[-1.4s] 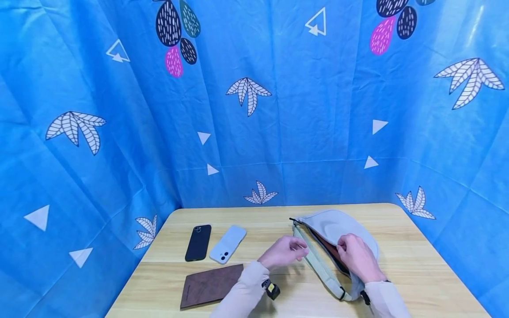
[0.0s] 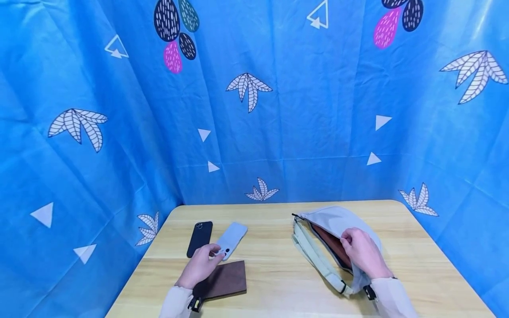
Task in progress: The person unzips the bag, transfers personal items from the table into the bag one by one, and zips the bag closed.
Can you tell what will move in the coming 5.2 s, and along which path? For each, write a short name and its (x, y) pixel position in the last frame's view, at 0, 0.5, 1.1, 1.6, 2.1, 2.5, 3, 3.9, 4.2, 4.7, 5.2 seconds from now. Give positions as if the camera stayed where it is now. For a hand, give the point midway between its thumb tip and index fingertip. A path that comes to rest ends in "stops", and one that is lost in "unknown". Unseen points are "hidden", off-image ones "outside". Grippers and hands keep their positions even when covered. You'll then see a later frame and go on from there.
brown leather wallet: (221, 281) (222, 282) (218, 284) (217, 285) (218, 284) (224, 289) (229, 289) (228, 285) (230, 284) (237, 283) (246, 278)
left hand: (218, 254) (214, 268) (209, 275) (210, 281) (214, 286) (216, 288) (221, 289) (224, 281) (226, 278) (233, 273) (243, 269)

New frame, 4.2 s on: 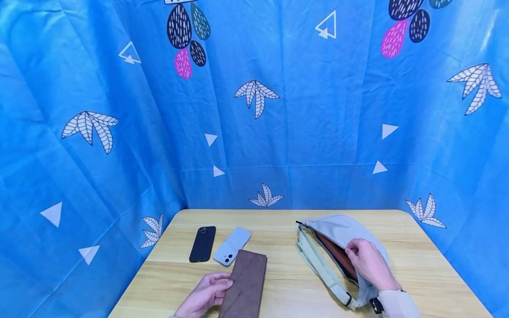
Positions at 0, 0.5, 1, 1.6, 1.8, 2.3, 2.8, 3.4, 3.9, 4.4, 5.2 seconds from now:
brown leather wallet: (244, 285) (251, 282) (261, 278) (270, 273) (272, 272) (281, 268) (292, 264) (306, 265) (313, 265) (318, 264) (323, 270)
left hand: (230, 282) (237, 278) (247, 274) (255, 271) (258, 270) (264, 266) (275, 263) (289, 264) (295, 264) (300, 264) (306, 269)

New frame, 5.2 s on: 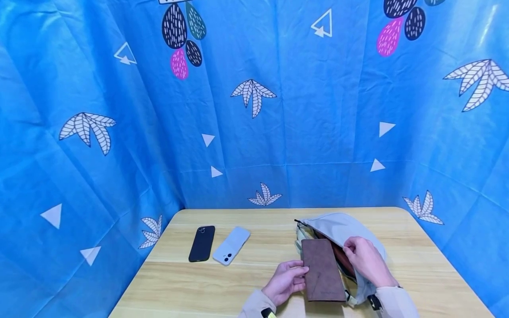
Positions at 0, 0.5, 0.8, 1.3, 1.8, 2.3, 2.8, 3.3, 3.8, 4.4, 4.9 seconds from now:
brown leather wallet: (322, 269) (327, 265) (328, 259) (329, 257) (329, 256) (329, 254) (330, 252) (330, 250) (331, 250) hidden hidden
left hand: (305, 268) (311, 263) (311, 259) (313, 256) (313, 255) (317, 253) (324, 254) (326, 253) (328, 251) (332, 250) (333, 250)

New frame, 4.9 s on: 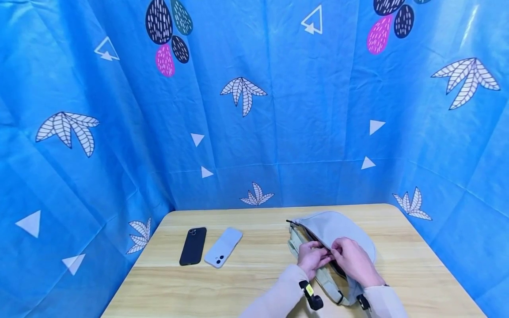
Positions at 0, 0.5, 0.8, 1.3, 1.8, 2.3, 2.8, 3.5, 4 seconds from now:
left hand: (325, 249) (327, 251) (328, 252) (325, 250) (310, 247) (284, 243) (257, 235) (223, 234) (219, 243)

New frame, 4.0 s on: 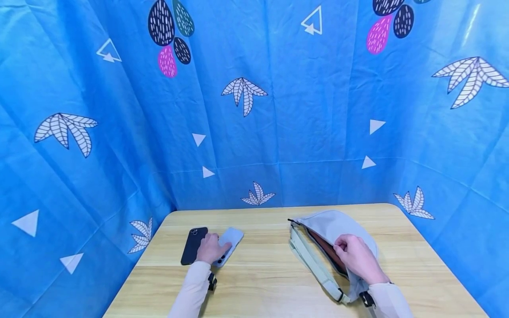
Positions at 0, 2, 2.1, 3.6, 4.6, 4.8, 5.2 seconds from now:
light blue phone: (228, 246) (227, 252) (228, 252) (231, 251) (241, 252) (244, 251) (248, 251)
left hand: (221, 243) (217, 251) (217, 250) (219, 249) (230, 249) (232, 249) (236, 249)

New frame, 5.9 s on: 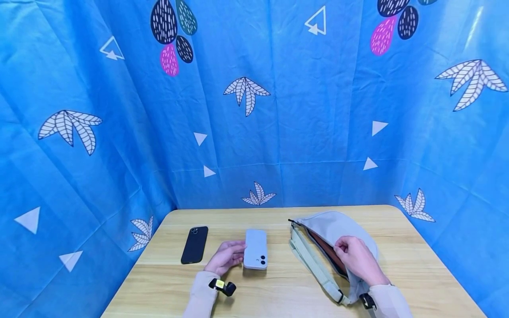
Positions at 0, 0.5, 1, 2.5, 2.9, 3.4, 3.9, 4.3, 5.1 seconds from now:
light blue phone: (255, 249) (261, 249) (266, 249) (288, 251) (294, 252) (300, 251) (304, 251) (308, 252) (317, 249)
left hand: (244, 246) (250, 247) (255, 247) (276, 248) (282, 248) (288, 247) (292, 248) (295, 248) (305, 247)

